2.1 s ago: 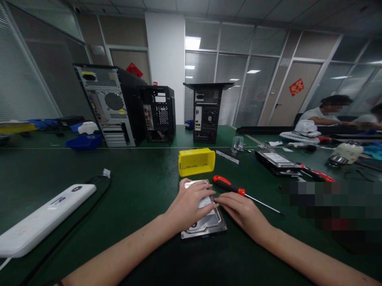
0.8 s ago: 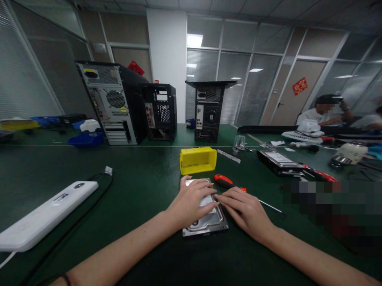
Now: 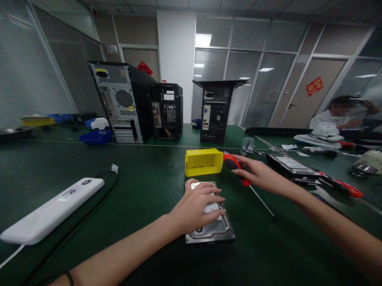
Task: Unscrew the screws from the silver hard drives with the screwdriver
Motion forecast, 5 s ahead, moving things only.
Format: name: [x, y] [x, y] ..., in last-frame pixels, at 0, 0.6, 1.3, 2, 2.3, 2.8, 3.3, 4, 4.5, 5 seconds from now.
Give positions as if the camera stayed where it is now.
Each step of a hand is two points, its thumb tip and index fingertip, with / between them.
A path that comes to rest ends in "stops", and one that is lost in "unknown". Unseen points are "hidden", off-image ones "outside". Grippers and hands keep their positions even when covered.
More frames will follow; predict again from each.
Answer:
red and black screwdriver: [239, 172] [243, 154] [241, 157] [239, 158] [240, 158] [240, 158] [240, 158] [239, 162] [230, 161] [232, 157]
right hand: [235, 171]/[227, 158] [245, 150]/[254, 123] [244, 152]/[252, 125] [241, 155]/[250, 126] [242, 155]/[251, 125] [242, 156]/[250, 125] [241, 156]/[250, 125] [238, 160]/[240, 144] [221, 161]/[227, 149] [227, 155]/[227, 149]

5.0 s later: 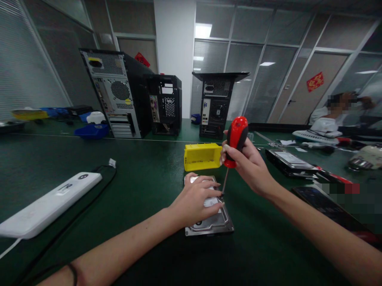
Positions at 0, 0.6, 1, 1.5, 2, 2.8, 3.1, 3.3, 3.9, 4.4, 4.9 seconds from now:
red and black screwdriver: [233, 149] [237, 148] [241, 148] [240, 148] [239, 149] [238, 180] [235, 184] [240, 188] stops
left hand: [224, 206]/[225, 199] [224, 206]/[226, 198] [224, 206]/[226, 198] [224, 205]/[226, 199] [224, 206]/[226, 199] [225, 206]/[227, 191] [220, 193]/[224, 185] [212, 183]/[215, 184] [216, 192]/[214, 196] [216, 194]/[212, 200] [216, 194]/[212, 200]
right hand: [228, 148]/[228, 141] [229, 148]/[225, 137] [232, 148]/[228, 132] [231, 149]/[229, 136] [229, 150]/[227, 138] [238, 185]/[232, 170] [239, 191]/[231, 175] [231, 197]/[222, 189] [220, 171]/[219, 172] [211, 163]/[210, 160] unknown

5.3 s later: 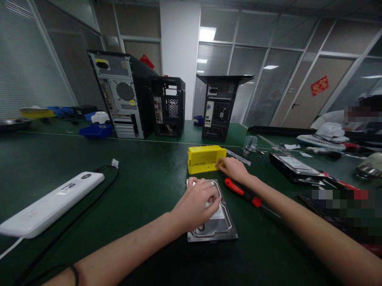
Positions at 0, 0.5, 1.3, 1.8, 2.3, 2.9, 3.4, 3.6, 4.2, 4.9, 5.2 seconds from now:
small metal screw: hidden [228, 200] [224, 199] [223, 201] [223, 202] [223, 201] [223, 202] [226, 203] [236, 210] [249, 217] [245, 214]
left hand: [220, 199]/[214, 206] [219, 198]/[215, 204] [219, 197]/[216, 204] [220, 198]/[216, 204] [220, 197]/[216, 204] [219, 198]/[216, 204] [219, 197]/[216, 204] [219, 198]/[217, 202] [233, 226]/[235, 206] [232, 223]/[234, 200] [231, 222]/[234, 200]
right hand: [218, 166]/[218, 165] [236, 205]/[228, 199] [233, 204]/[226, 199] [233, 206]/[224, 200] [236, 208]/[225, 203] [236, 209]/[223, 204] [236, 208]/[224, 202] [238, 205]/[226, 196] [250, 198]/[243, 185] [259, 220]/[246, 209] [261, 221]/[242, 212]

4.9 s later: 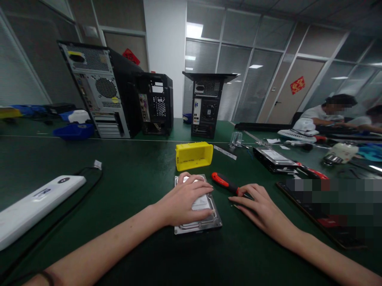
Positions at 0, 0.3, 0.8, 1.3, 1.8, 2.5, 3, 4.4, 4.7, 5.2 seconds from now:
small metal screw: [232, 207] [229, 204] [227, 205] [209, 190] [208, 191] [207, 192] [207, 192] [210, 194] [209, 194] hidden
left hand: [214, 213]/[218, 192] [214, 212]/[218, 192] [213, 211]/[217, 192] [213, 211]/[213, 184] [210, 205]/[213, 186] [209, 206]/[212, 187] [209, 206]/[214, 188] [209, 206]/[214, 190] stops
right hand: [240, 208]/[229, 200] [242, 209]/[226, 203] [237, 210]/[225, 206] [215, 194]/[205, 190] [217, 197]/[205, 192] [218, 199]/[208, 193] [218, 201]/[207, 193] [219, 201]/[208, 195] [219, 201]/[209, 194] [229, 182]/[225, 171]

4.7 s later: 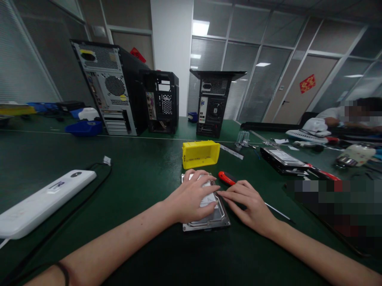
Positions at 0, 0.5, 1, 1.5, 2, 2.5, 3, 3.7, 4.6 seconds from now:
red and black screwdriver: [229, 180] [229, 180] [247, 144] [240, 145] [241, 145] [235, 153] [238, 149] [237, 180] [231, 188]
silver hard drive: [205, 202] [205, 202] [205, 202] [205, 202] [205, 202] [205, 202] [205, 202] [206, 203] [197, 208]
left hand: [218, 204]/[222, 189] [218, 205]/[223, 191] [217, 205]/[223, 192] [218, 205]/[224, 192] [219, 205]/[224, 191] [219, 205]/[224, 191] [219, 205]/[224, 191] [223, 203]/[228, 193] [211, 210]/[222, 196]
right hand: [228, 200]/[217, 193] [238, 181]/[234, 171] [248, 148]/[240, 144] [237, 152]/[235, 140] [237, 152]/[237, 142] [231, 160]/[231, 147] [231, 156]/[237, 136] [236, 186]/[231, 174] [227, 198]/[216, 195]

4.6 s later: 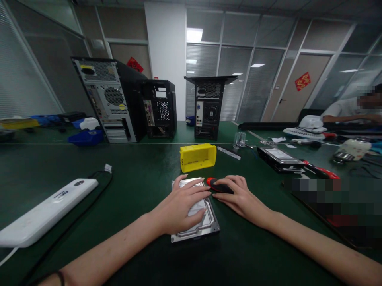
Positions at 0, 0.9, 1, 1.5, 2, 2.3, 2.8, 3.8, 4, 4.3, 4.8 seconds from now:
small metal screw: hidden [221, 209] [221, 208] [221, 207] [223, 207] [224, 207] [224, 207] [224, 210] [223, 210] [224, 210] [213, 198]
left hand: [206, 211]/[217, 196] [199, 199]/[209, 200] [198, 199]/[209, 200] [199, 201]/[210, 200] [198, 202]/[210, 200] [197, 202]/[211, 200] [197, 202]/[210, 200] [198, 201]/[211, 200] [198, 202]/[211, 200] [198, 201]/[211, 201] [197, 198]/[208, 199]
right hand: [223, 199]/[212, 196] [224, 210]/[221, 211] [225, 208]/[220, 210] [227, 210]/[220, 211] [228, 210]/[224, 210] [228, 211]/[224, 209] [226, 209]/[224, 208] [228, 208]/[222, 208] [228, 214]/[222, 210] [227, 212]/[224, 212] [218, 200]/[213, 200]

